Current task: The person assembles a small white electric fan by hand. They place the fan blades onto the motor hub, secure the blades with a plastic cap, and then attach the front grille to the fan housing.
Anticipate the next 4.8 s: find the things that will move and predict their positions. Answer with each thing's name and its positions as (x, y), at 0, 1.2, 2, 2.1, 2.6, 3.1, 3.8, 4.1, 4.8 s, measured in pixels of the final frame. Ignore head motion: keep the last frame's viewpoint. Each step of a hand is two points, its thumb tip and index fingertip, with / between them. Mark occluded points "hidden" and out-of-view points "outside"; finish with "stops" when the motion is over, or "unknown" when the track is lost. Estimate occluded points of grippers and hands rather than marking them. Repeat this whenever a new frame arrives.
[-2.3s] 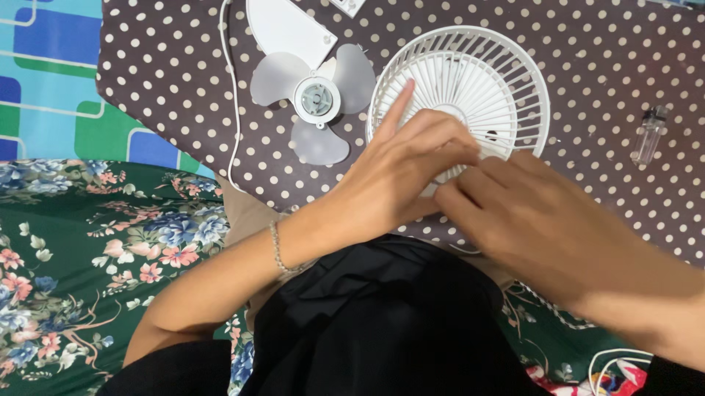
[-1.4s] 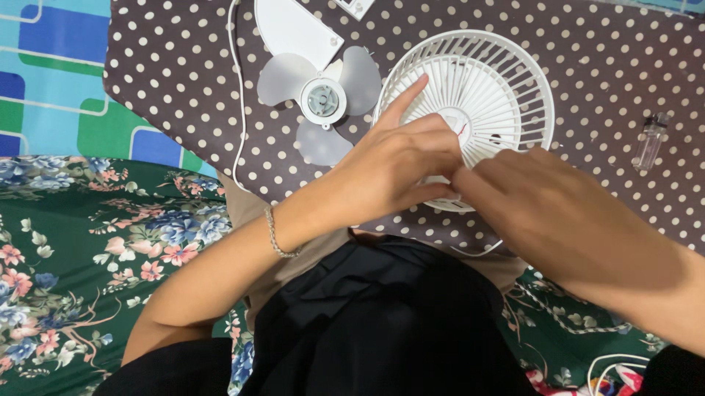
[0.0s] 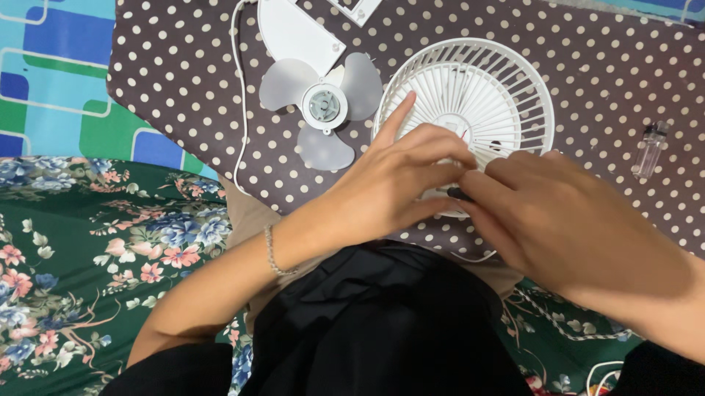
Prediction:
small black-handled screwdriver: (458, 194) (457, 187) (703, 70) (654, 98) (557, 117) hidden hidden hidden hidden
small white trapezoid plastic cover: hidden hidden hidden hidden (437, 198) (437, 198) (437, 198) (439, 201) (673, 84)
left hand: (450, 213)/(457, 188) (460, 205)/(451, 177) (443, 190)/(465, 192) (438, 199)/(455, 199) (436, 70)/(434, 56) (403, 61)/(401, 53) (427, 227)/(420, 186) (414, 217)/(407, 195) (412, 169)/(433, 146)
right hand: (465, 222)/(473, 194) (472, 207)/(483, 196) (674, 124)/(688, 112) (676, 120)/(687, 110) (575, 141)/(587, 130) (490, 183)/(488, 158) (462, 184)/(437, 169) (470, 197)/(423, 186) (634, 127)/(661, 100)

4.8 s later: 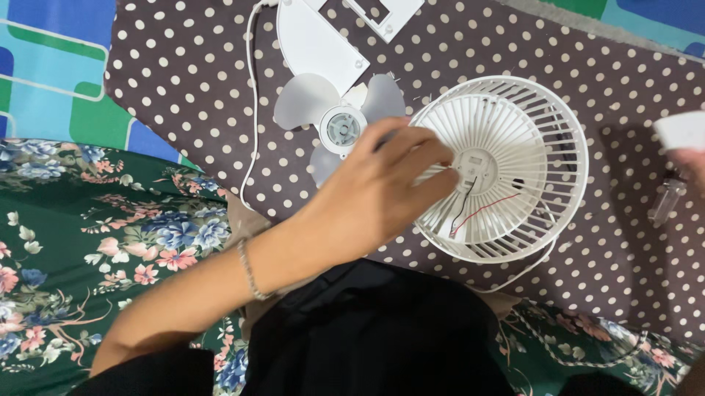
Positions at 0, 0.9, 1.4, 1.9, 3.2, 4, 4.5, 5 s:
translucent three-blade fan propeller with motor: (343, 129) (343, 129) (343, 129) (341, 124) (506, 132) (482, 130) (473, 135) (517, 125)
small white trapezoid plastic cover: (681, 131) (599, 151) stops
thin red and black wires: (469, 213) (480, 218) (469, 220) (467, 222) (461, 204) (459, 200) (464, 204) (464, 204)
left hand: (423, 193)/(448, 173) (460, 192)/(475, 181) (454, 196)/(477, 171) (337, 157)/(323, 106) (467, 166)/(535, 139) (455, 162)/(507, 134) (455, 141)/(503, 83) (512, 159)/(491, 68)
right hand: (638, 168)/(667, 144) (522, 222)/(525, 195) (507, 236)/(498, 208) (489, 245)/(487, 221) (488, 200)/(513, 193) (477, 184)/(505, 176) (506, 185)/(529, 173) (569, 181)/(603, 149)

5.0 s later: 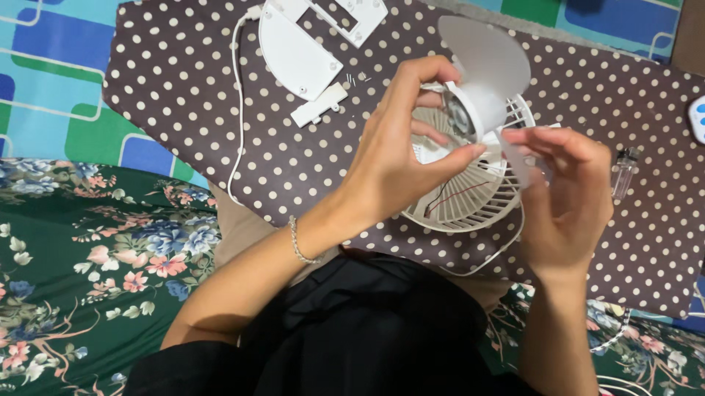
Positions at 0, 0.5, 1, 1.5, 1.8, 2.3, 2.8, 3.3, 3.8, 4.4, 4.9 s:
translucent three-blade fan propeller with motor: (474, 110) (467, 98) (565, 120) (526, 120) (527, 111) (477, 150) (477, 88) (434, 70) (438, 75) (451, 123) (459, 127)
thin red and black wires: (443, 198) (443, 198) (443, 198) (466, 197) (453, 190) (447, 203) (447, 203) (443, 198) (441, 198) (428, 203) (429, 199)
left hand: (477, 147)/(452, 69) (452, 132)/(439, 84) (455, 166)/(480, 107) (454, 203)/(467, 148) (439, 173)/(454, 138) (444, 166)/(471, 104) (441, 115)/(432, 74) (400, 77)/(392, 53) (402, 78)/(398, 54) (425, 124)/(409, 45) (448, 101)/(461, 91)
right hand: (527, 164)/(551, 134) (529, 164)/(584, 98) (600, 135)/(590, 133) (566, 160)/(566, 152) (567, 154)/(562, 148) (559, 159)/(517, 144) (631, 131)/(549, 135) (470, 177)/(470, 166) (458, 184)/(463, 173) (440, 197)/(453, 175) (447, 187)/(456, 180)

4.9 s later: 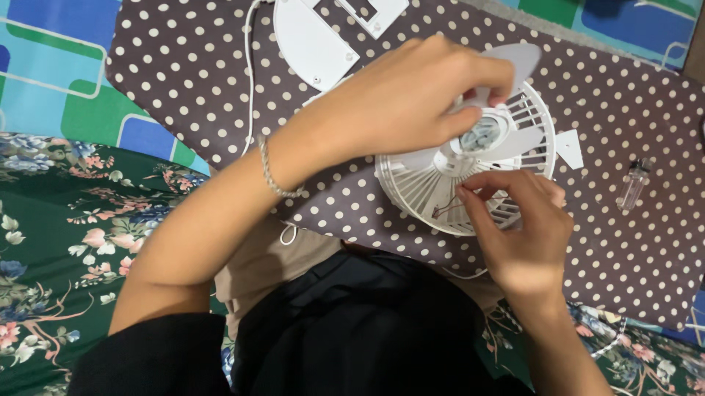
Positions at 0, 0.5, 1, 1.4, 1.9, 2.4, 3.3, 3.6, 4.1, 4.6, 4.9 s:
translucent three-blade fan propeller with motor: (480, 133) (465, 154) (465, 147) (470, 140) (484, 143) (476, 151) (476, 147) (479, 140) (495, 152) (501, 156) (503, 141)
left hand: (472, 106)/(486, 97) (472, 127)/(481, 131) (468, 109)/(462, 113) (470, 113)/(469, 103) (447, 129)/(476, 102) (443, 115)/(476, 77) (429, 118)/(421, 101) (417, 127)/(406, 115) (447, 170)/(443, 173) (451, 201)/(439, 207) (437, 170)/(450, 160)
right hand: (463, 193)/(473, 187) (464, 192)/(476, 185) (466, 187)/(477, 183) (465, 191)/(475, 186) (467, 189)/(477, 187) (468, 191)/(479, 186) (472, 191)/(483, 183) (473, 191)/(482, 185) (514, 179)/(525, 175) (562, 168)/(565, 140) (567, 167)/(554, 132)

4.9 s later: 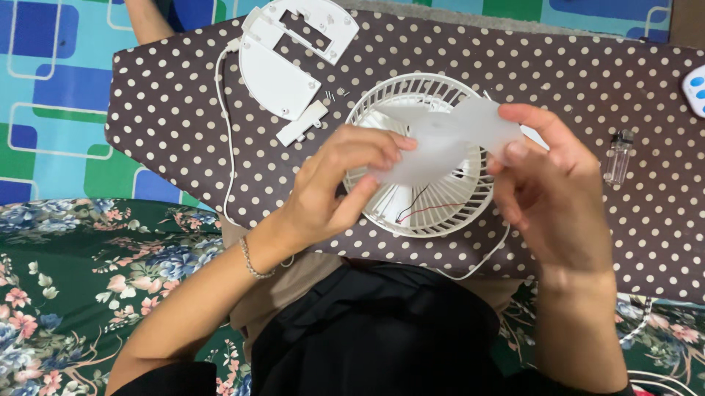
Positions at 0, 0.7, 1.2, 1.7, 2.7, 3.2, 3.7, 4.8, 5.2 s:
translucent three-blade fan propeller with motor: (443, 134) (452, 132) (448, 126) (438, 128) (426, 126) (415, 113) (407, 111) (399, 124) (417, 124)
left hand: (382, 172)/(383, 162) (401, 145)/(390, 105) (405, 152)/(411, 122) (417, 156)/(387, 96) (420, 164)/(417, 103) (413, 155)/(407, 86) (410, 153)/(397, 86) (387, 166)/(378, 94) (394, 140)/(402, 113)
right hand: (515, 148)/(502, 115) (526, 139)/(495, 104) (518, 130)/(499, 97) (500, 149)/(498, 108) (471, 157)/(468, 116) (450, 179)/(464, 157) (421, 178)/(423, 158) (428, 191)/(430, 174) (430, 190)/(431, 177)

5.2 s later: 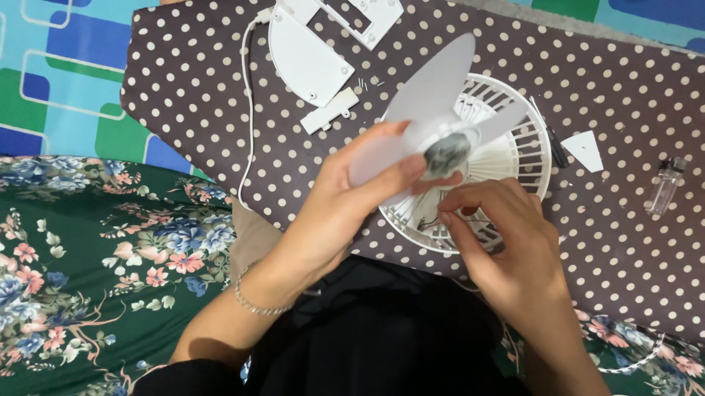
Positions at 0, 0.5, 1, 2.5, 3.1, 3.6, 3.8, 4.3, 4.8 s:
translucent three-blade fan propeller with motor: (443, 145) (472, 127) (461, 165) (446, 150) (458, 156) (460, 159) (462, 162) stops
left hand: (416, 162)/(427, 129) (449, 132)/(450, 130) (439, 155)/(446, 108) (443, 187)/(452, 179) (450, 187)/(459, 177) (452, 175)/(452, 167) (454, 178)/(456, 166) (448, 177)/(448, 167) (442, 183)/(444, 174)
right hand: (446, 216)/(450, 202) (455, 202)/(460, 194) (458, 192)/(491, 179) (453, 185)/(490, 181) (452, 179)/(493, 176) (454, 183)/(487, 176) (479, 179)/(496, 158) (464, 185)/(473, 150) (471, 182)/(471, 153)

